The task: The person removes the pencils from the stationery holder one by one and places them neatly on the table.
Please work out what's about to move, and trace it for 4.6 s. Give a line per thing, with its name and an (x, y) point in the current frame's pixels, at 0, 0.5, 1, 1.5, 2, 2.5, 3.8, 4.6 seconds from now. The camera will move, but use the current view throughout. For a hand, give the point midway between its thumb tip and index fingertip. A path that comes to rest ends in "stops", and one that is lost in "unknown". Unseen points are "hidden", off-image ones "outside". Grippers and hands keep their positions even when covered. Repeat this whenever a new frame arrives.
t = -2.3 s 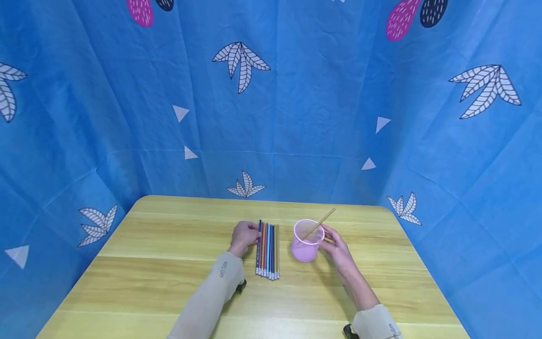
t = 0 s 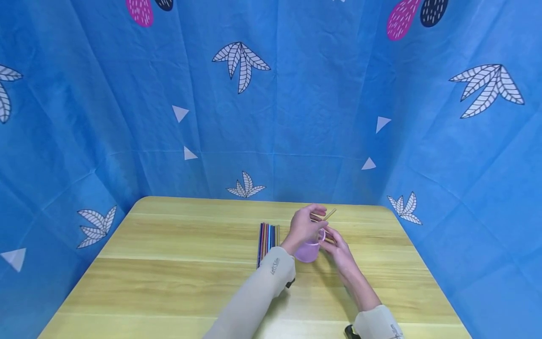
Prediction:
yellow pencil: (320, 223) (320, 224) (318, 216) (306, 206) (286, 200) (263, 202) (248, 225) (248, 243)
left hand: (328, 215) (327, 214) (324, 202) (309, 191) (287, 186) (264, 188) (249, 207) (251, 224)

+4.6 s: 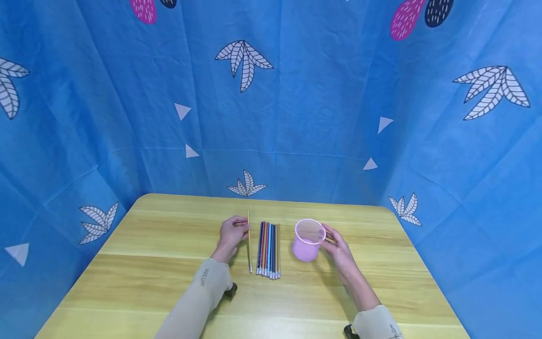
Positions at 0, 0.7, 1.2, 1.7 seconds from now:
left hand: (251, 223) (258, 227) stops

